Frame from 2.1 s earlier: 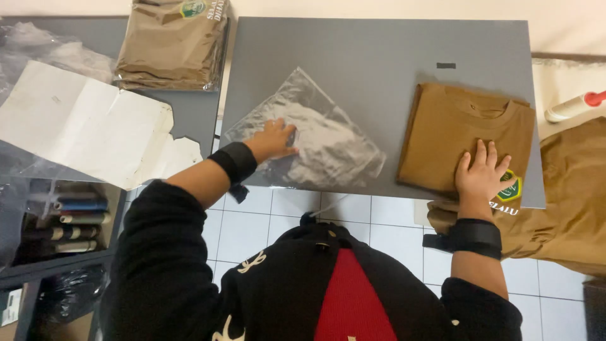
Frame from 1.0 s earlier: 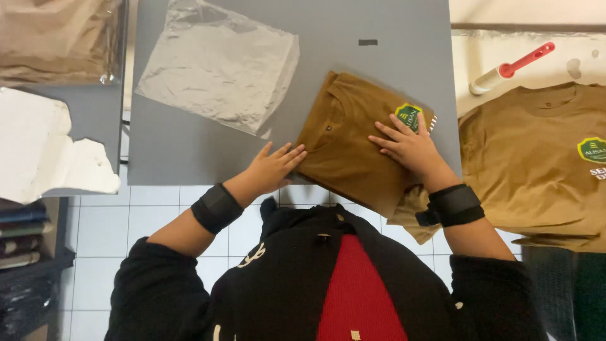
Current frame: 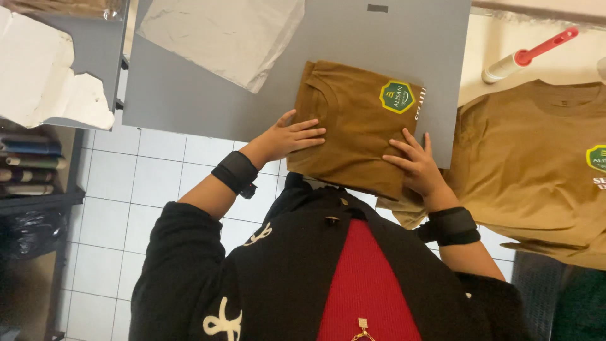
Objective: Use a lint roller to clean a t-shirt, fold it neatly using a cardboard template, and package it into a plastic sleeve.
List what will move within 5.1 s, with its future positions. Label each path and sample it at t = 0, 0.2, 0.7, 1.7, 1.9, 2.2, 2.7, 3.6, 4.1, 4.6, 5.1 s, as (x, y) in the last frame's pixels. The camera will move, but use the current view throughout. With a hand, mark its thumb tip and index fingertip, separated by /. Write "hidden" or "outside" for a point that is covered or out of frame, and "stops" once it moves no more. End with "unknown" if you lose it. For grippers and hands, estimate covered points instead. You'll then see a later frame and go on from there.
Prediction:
folded brown t-shirt: (357, 128) (360, 128) (372, 121) (371, 108) (376, 119) (384, 134) (413, 159) (383, 178) (359, 146) (349, 147) (343, 143)
clear plastic sleeve: (225, 30) (225, 30) (225, 30) (225, 30) (225, 30) (237, 13) (249, 53) (271, 67) (292, 67) (272, 61) (259, 63)
left hand: (297, 140)/(324, 139) (294, 154)/(322, 150) (320, 111)/(322, 108) (325, 103)/(318, 76) (321, 112)/(328, 88) (306, 103)/(305, 60) (277, 129)/(275, 119) (286, 118)/(283, 118) (311, 111)/(311, 109) (295, 107)/(300, 102) (304, 107)/(316, 89)
right hand: (398, 167)/(385, 159) (405, 159)/(397, 152) (424, 130)/(423, 128) (371, 111)/(380, 80) (368, 123)/(368, 89) (393, 136)/(389, 117) (424, 164)/(429, 148) (392, 181)/(395, 164) (363, 156)/(377, 156) (355, 157)/(366, 150) (342, 138)/(358, 134)

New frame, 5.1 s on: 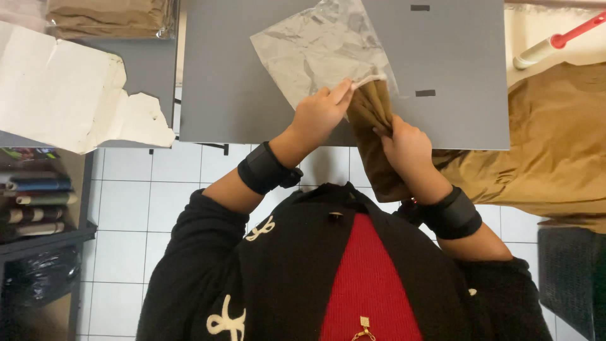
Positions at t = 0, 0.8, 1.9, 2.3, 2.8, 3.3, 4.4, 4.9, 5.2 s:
folded brown t-shirt: (377, 137) (355, 76) (391, 90) (392, 110) (393, 114) (384, 102) (393, 91) (380, 94) (370, 96)
clear plastic sleeve: (322, 59) (348, 43) (366, 77) (373, 91) (372, 91) (362, 85) (363, 67) (340, 73) (330, 69)
left hand: (341, 105)/(353, 86) (382, 140)/(397, 131) (299, 123)/(310, 99) (297, 109)/(309, 105) (296, 117)/(304, 113) (293, 105)/(296, 89) (309, 117)/(314, 95) (320, 105)/(320, 110) (303, 108)/(304, 108)
right hand: (376, 133)/(391, 128) (366, 87)/(367, 75) (385, 117)/(382, 82) (396, 138)/(384, 118) (393, 136)/(383, 130) (359, 123)/(350, 101) (363, 129)/(351, 113) (367, 140)/(351, 119) (378, 147)/(364, 123)

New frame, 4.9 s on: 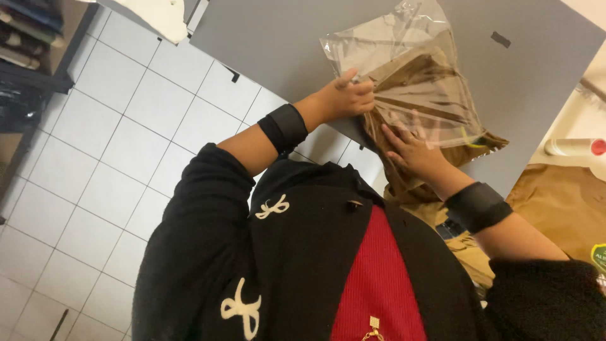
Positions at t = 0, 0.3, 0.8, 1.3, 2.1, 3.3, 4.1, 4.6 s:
folded brown t-shirt: (424, 118) (414, 116) (413, 106) (409, 120) (416, 135) (441, 150) (438, 149) (438, 143)
clear plastic sleeve: (402, 81) (395, 70) (392, 76) (394, 88) (369, 103) (376, 121) (376, 121) (370, 92)
left hand: (363, 100)/(359, 105) (344, 94)/(346, 95) (343, 91)/(354, 70) (342, 95)/(343, 90) (279, 106)/(271, 90) (362, 46)/(362, 40) (423, 83)/(417, 75) (441, 60)/(445, 59)
right hand: (387, 155)/(383, 128) (394, 168)/(393, 138) (367, 150)/(355, 126) (413, 127)/(432, 96) (420, 162)/(428, 120) (421, 131)/(429, 97) (428, 133)/(433, 94) (447, 176)/(467, 142)

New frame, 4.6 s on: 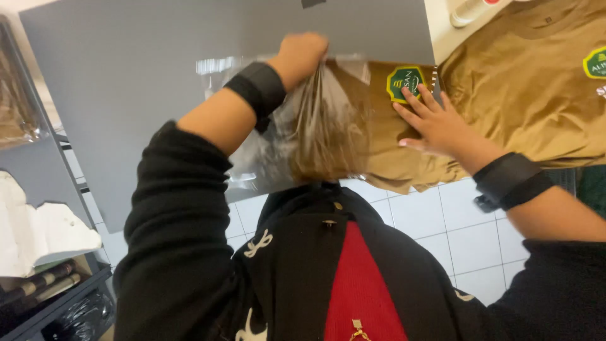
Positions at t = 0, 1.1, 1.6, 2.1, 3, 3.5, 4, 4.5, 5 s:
folded brown t-shirt: (369, 123) (372, 100) (363, 97) (370, 101) (358, 96) (346, 117) (353, 114) (359, 122) (359, 119)
clear plastic sleeve: (289, 123) (303, 86) (297, 92) (298, 88) (302, 79) (320, 68) (328, 61) (344, 67) (362, 71)
left hand: (319, 56)/(321, 52) (309, 142)/(306, 120) (297, 140)/(298, 137) (291, 134)/(295, 137) (329, 148)/(331, 120) (278, 144)/(295, 128) (302, 129)/(291, 122) (311, 141)/(301, 134) (316, 140)/(304, 124)
right hand: (398, 142)/(391, 105) (356, 178)/(332, 151) (356, 164)/(340, 130) (351, 159)/(334, 129) (399, 83)/(394, 59) (414, 100)/(413, 90) (413, 89)/(405, 83) (424, 113)/(418, 111) (413, 136)/(412, 130)

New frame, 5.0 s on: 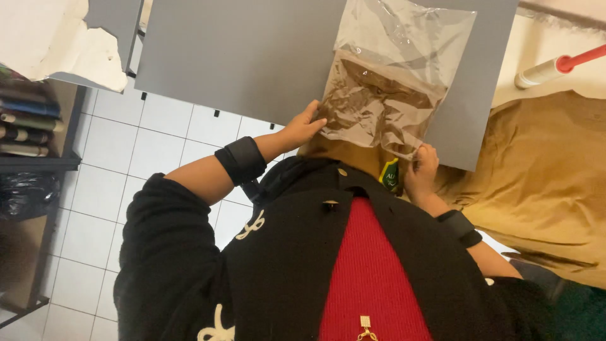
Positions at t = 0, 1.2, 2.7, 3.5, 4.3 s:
folded brown t-shirt: (371, 118) (405, 12) (388, 11) outside outside
clear plastic sleeve: (393, 76) (372, 42) (349, 31) (391, 5) outside
left hand: (325, 120)/(320, 103) outside unknown
right hand: (410, 156)/(412, 149) (502, 35)/(483, 28) (499, 16)/(478, 20) (567, 2)/(547, 16) outside

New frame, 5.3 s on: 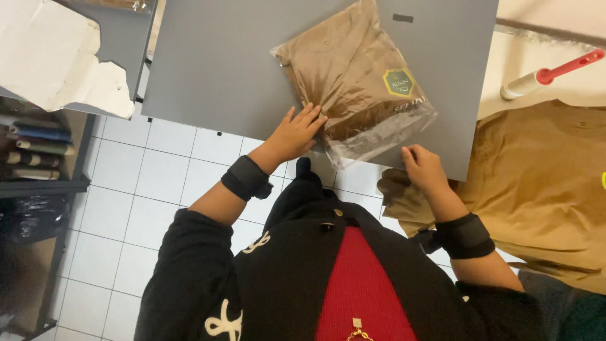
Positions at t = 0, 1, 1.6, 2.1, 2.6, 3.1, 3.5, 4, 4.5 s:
folded brown t-shirt: (350, 76) (360, 119) (372, 126) (375, 113) (367, 107) (353, 112) (362, 100) (451, 17) (383, 47)
clear plastic sleeve: (355, 85) (376, 123) (383, 128) (389, 115) (381, 108) (366, 113) (376, 99) (465, 5) (402, 22)
left hand: (316, 145)/(328, 122) (287, 159)/(298, 146) (322, 67)/(325, 53) (330, 53)/(323, 49) (348, 63)/(342, 53) (401, 61)/(392, 48) (411, 44)/(396, 39) outside outside
right hand: (405, 150)/(408, 151) (467, 140)/(447, 142) (437, 116)/(430, 120) (435, 97)/(435, 94) (455, 109)/(436, 114) (429, 166)/(423, 180) (416, 150)/(406, 156) (568, 43)/(568, 32) (488, 34)/(482, 36)

